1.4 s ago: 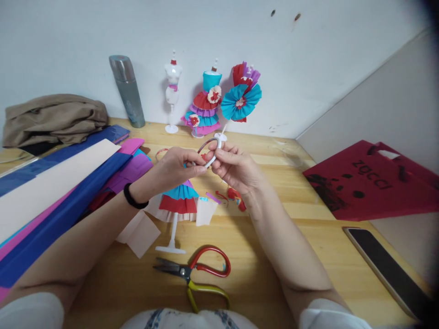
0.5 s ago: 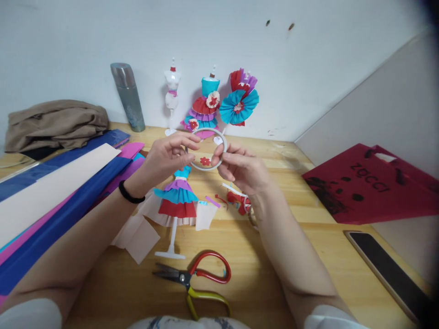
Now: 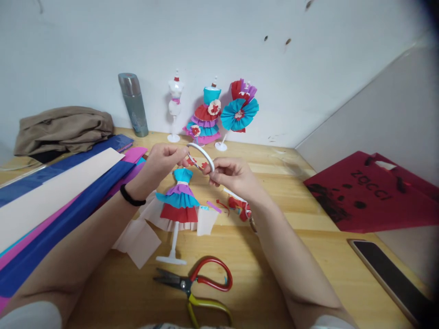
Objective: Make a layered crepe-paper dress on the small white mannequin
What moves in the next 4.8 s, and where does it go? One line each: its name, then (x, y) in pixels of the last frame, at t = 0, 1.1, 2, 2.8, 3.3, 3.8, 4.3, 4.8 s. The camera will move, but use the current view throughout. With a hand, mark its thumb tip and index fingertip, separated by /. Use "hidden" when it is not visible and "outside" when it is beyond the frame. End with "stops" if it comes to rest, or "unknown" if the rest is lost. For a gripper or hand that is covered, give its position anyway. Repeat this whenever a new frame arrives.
thin white tape roll: (200, 159) (205, 155) (206, 159) (208, 160) (210, 161) (211, 164) (214, 165) (197, 159)
left hand: (191, 150)/(186, 167) (196, 173)/(204, 166) (203, 175)/(199, 186) unknown
right hand: (208, 178)/(204, 175) (205, 172)/(200, 170) (214, 159)/(207, 158) (214, 160)/(213, 156) (213, 160)/(212, 158) (214, 158)/(215, 155) (217, 153)/(217, 154) (199, 173)/(197, 156)

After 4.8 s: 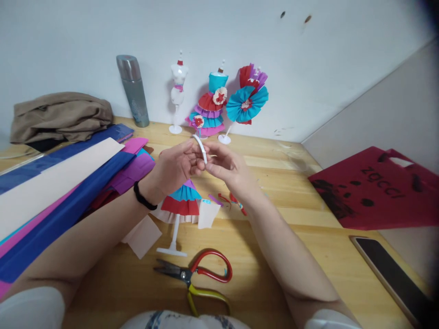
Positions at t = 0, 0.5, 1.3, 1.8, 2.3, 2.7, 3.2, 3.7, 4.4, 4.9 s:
thin white tape roll: (200, 151) (207, 160) (207, 165) (207, 166) (209, 160) (213, 166) (213, 167) (213, 167) (207, 155) (204, 157)
left hand: (200, 140)/(206, 152) (201, 156)/(197, 166) (202, 164)/(199, 172) (199, 163)/(194, 170) (196, 156)/(197, 165) (199, 165)/(198, 171) (197, 166)/(195, 173) (199, 173)/(199, 176) (197, 166)/(195, 172) (198, 169)/(195, 174)
right hand: (202, 165)/(200, 147) (205, 168)/(200, 164) (209, 174)/(204, 175) (206, 174)/(203, 175) (210, 164)/(212, 170) (211, 168)/(214, 176) (209, 169)/(209, 176) (207, 168)/(203, 174) (213, 166)/(210, 172) (213, 168)/(213, 176)

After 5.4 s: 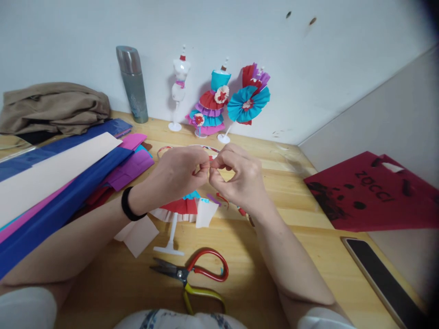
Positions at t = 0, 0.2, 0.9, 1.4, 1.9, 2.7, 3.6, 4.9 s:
thin white tape roll: (206, 156) (207, 158) (208, 163) (208, 164) (216, 171) (218, 171) (205, 151) (207, 153)
left hand: (199, 168)/(194, 174) (198, 168)/(198, 174) (203, 170)/(206, 165) (198, 170)/(212, 158) (208, 173)/(204, 183) (204, 172)/(203, 178) (201, 168)/(201, 177) (200, 164)/(199, 174)
right hand: (217, 168)/(217, 177) (219, 168)/(218, 176) (212, 167)/(211, 174) (213, 166)/(208, 169) (211, 172)/(208, 182) (212, 172)/(208, 177) (215, 168)/(220, 173) (218, 167)/(217, 163)

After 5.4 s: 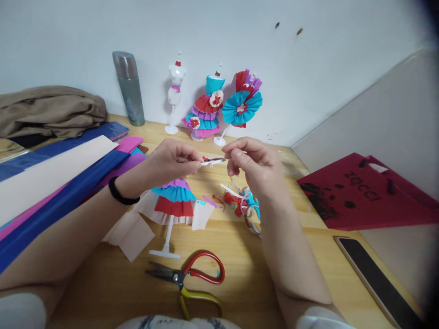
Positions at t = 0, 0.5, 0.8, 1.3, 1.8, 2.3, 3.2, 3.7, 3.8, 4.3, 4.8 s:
thin white tape roll: (211, 161) (209, 163) (206, 163) (204, 164) (201, 166) (202, 164) (205, 161) (207, 162) (207, 162) (211, 154) (210, 154)
left hand: (202, 165)/(200, 173) (205, 165)/(198, 174) (204, 165)/(193, 172) (202, 168)/(196, 175) (203, 169)/(200, 175) (202, 168)/(205, 166) (193, 163)/(194, 167) (187, 160)/(189, 167) (186, 160)/(189, 168) (184, 151)/(186, 156) (195, 160)/(202, 162)
right hand: (225, 153)/(223, 156) (212, 164)/(208, 167) (208, 165)/(204, 166) (209, 164)/(205, 166) (210, 165)/(204, 168) (211, 163)/(207, 167) (211, 163)/(203, 164) (211, 164)/(203, 166) (211, 163)/(203, 165) (219, 159)/(212, 161) (218, 160)/(209, 162)

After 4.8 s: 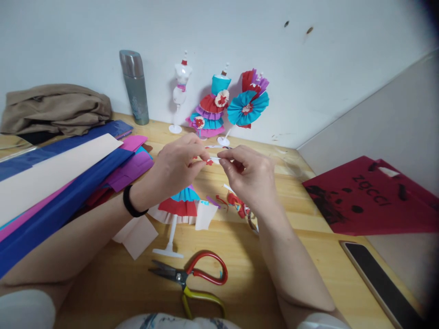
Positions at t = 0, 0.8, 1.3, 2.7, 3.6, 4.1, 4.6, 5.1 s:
thin white tape roll: (215, 154) (214, 155) (213, 164) (197, 150) (194, 152) (198, 155) (206, 164) (202, 170)
left hand: (200, 159)/(208, 162) (201, 163)/(204, 166) (203, 168)/(200, 175) (197, 166)/(190, 176) (196, 169)/(190, 175) (200, 168)/(189, 179) (200, 168)/(207, 166) (201, 171)/(200, 181)
right hand: (223, 160)/(215, 162) (220, 161)/(211, 163) (217, 161)/(213, 160) (216, 169)/(218, 167) (216, 170)/(217, 173) (215, 171)/(215, 176) (215, 174)/(218, 175) (214, 176)/(216, 180)

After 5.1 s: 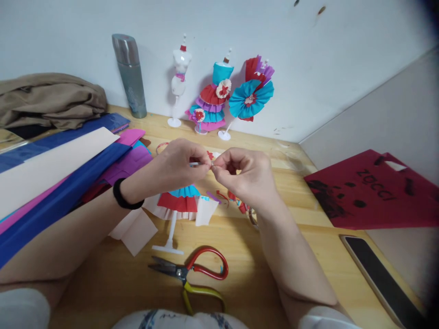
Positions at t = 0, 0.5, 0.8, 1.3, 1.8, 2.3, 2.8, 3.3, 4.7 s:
thin white tape roll: (202, 164) (205, 166) (205, 165) (211, 160) (215, 168) stops
left hand: (201, 166)/(200, 176) (200, 168)/(199, 177) (201, 167)/(201, 175) (206, 166)/(200, 175) (213, 166)/(205, 170) (212, 162)/(211, 166) (211, 167)/(210, 174) stops
right hand: (215, 171)/(217, 175) (219, 178)/(219, 182) (218, 176)/(220, 181) (221, 172)/(222, 176) (220, 166)/(217, 171) (223, 166)/(217, 172) (221, 168)/(214, 172) (214, 167)/(210, 170) (214, 164)/(212, 169)

